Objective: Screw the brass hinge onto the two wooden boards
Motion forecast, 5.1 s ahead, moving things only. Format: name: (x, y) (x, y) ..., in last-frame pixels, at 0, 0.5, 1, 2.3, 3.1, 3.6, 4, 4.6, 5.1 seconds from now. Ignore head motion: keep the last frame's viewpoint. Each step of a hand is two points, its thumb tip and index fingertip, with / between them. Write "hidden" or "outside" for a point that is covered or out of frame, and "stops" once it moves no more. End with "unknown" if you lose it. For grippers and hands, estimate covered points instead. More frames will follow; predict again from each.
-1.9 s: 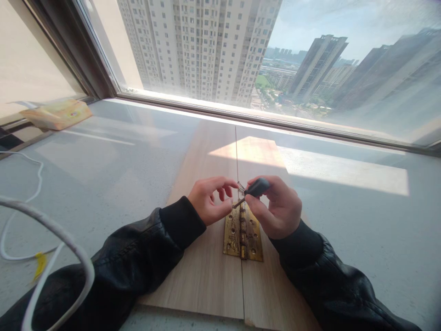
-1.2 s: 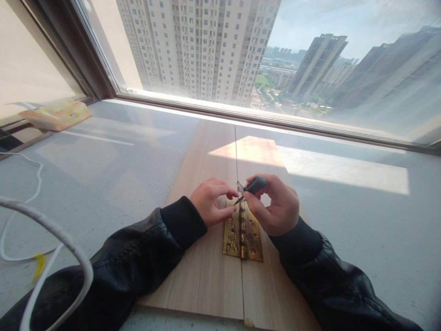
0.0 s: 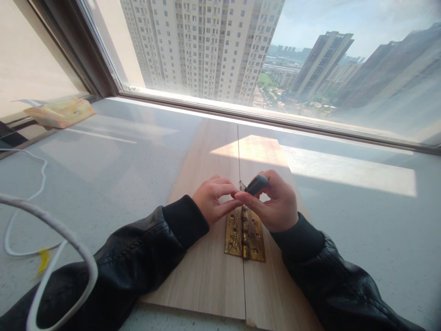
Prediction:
black-handled screwdriver: (252, 188) (250, 184) (252, 187) (244, 183) (282, 249) (287, 256) (291, 203) (259, 190) (259, 191)
left hand: (246, 204)/(242, 201) (244, 203)/(241, 202) (248, 208)/(244, 199) (240, 204)/(240, 203) (237, 203)/(246, 197) stops
right hand: (236, 194)/(253, 191) (240, 192)/(247, 190) (238, 192)/(253, 191) (241, 193)/(246, 188) (280, 254)/(278, 243) (285, 256)/(284, 245) (286, 205)/(288, 196) (257, 194)/(258, 185) (256, 195)/(258, 187)

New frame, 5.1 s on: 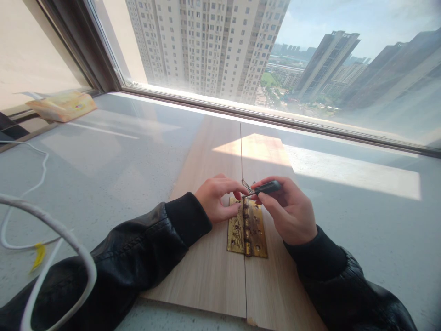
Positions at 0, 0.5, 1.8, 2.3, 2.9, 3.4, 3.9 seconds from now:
black-handled screwdriver: (263, 189) (267, 189) (257, 185) (254, 187) (247, 191) (250, 193) (253, 195)
left hand: (238, 203)/(249, 196) (234, 200)/(247, 195) (237, 201)/(248, 193) (237, 203)/(248, 191) (246, 201)/(243, 200) (247, 202)/(245, 200) (229, 183)/(237, 183)
right hand: (260, 193)/(261, 185) (264, 191)/(268, 183) (252, 192)/(256, 172) (249, 193)/(252, 175) (246, 201)/(248, 181) (246, 202)/(253, 185) (243, 200)/(248, 186)

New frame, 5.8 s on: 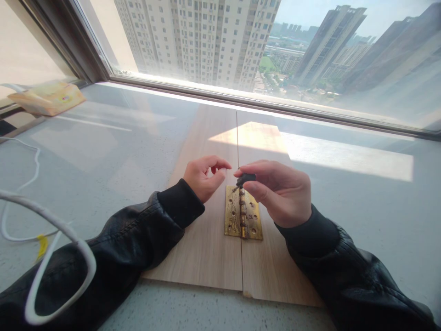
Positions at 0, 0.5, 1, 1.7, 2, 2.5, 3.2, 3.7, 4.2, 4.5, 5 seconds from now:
black-handled screwdriver: (245, 181) (246, 179) (243, 183) (243, 184) (240, 184) (241, 185) (240, 188) (234, 184) (238, 182) (240, 183) (241, 188)
right hand: (243, 184)/(245, 172) (247, 182)/(240, 165) (242, 187)/(245, 178) (249, 179)/(235, 176) (236, 193)/(245, 181) (246, 185)/(235, 181) (241, 187)/(237, 189) (231, 180)/(234, 175) (245, 179)/(235, 174) (241, 187)/(247, 177) (242, 187)/(238, 187)

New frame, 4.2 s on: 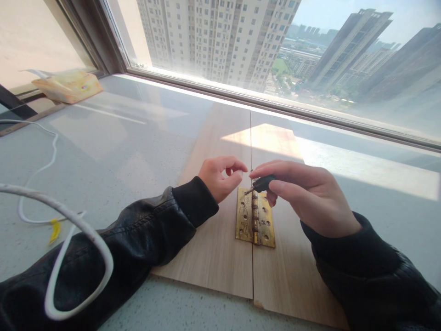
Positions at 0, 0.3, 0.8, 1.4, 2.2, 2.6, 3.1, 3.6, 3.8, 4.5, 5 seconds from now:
black-handled screwdriver: (259, 186) (262, 187) (263, 192) (271, 179) (259, 190) (254, 185) (267, 180) (261, 186) (261, 192) (261, 186) (257, 186)
right hand: (268, 183)/(257, 177) (263, 191)/(269, 181) (264, 191)/(259, 191) (259, 182)/(286, 175) (263, 198)/(256, 185) (253, 190)/(248, 174) (260, 176)/(285, 182) (265, 190)/(253, 182) (260, 198)/(253, 186) (262, 191)/(249, 181) (254, 191)/(252, 182)

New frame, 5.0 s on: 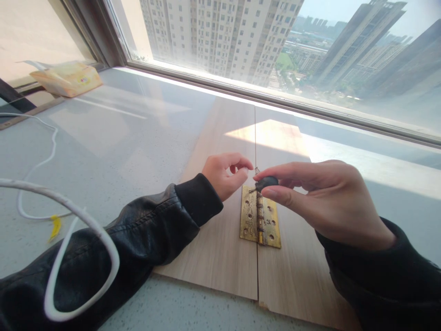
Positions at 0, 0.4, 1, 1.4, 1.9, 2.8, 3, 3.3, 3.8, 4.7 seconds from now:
small metal screw: hidden hidden (265, 188) (264, 187) (277, 171) (248, 196) (247, 199) stops
right hand: (261, 190)/(259, 181) (267, 174)/(279, 171) (268, 182)/(268, 185) (266, 187)/(266, 190) (280, 176)/(279, 177) (254, 197)/(253, 201) (254, 199)/(249, 203) (251, 199)/(261, 205) (254, 199)/(259, 204) (252, 201)/(248, 202)

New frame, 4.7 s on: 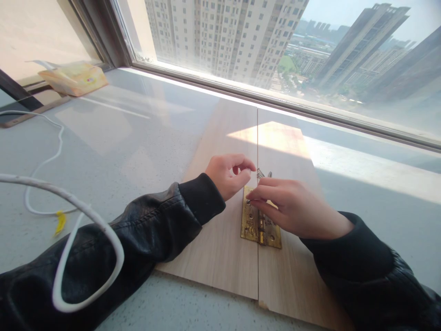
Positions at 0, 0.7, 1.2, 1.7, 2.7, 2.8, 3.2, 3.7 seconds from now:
black-handled screwdriver: hidden hidden hidden hidden (298, 209) (303, 205) (303, 183) (283, 184)
right hand: (254, 201)/(250, 203) (249, 199)/(260, 204) (247, 199)/(262, 206) unknown

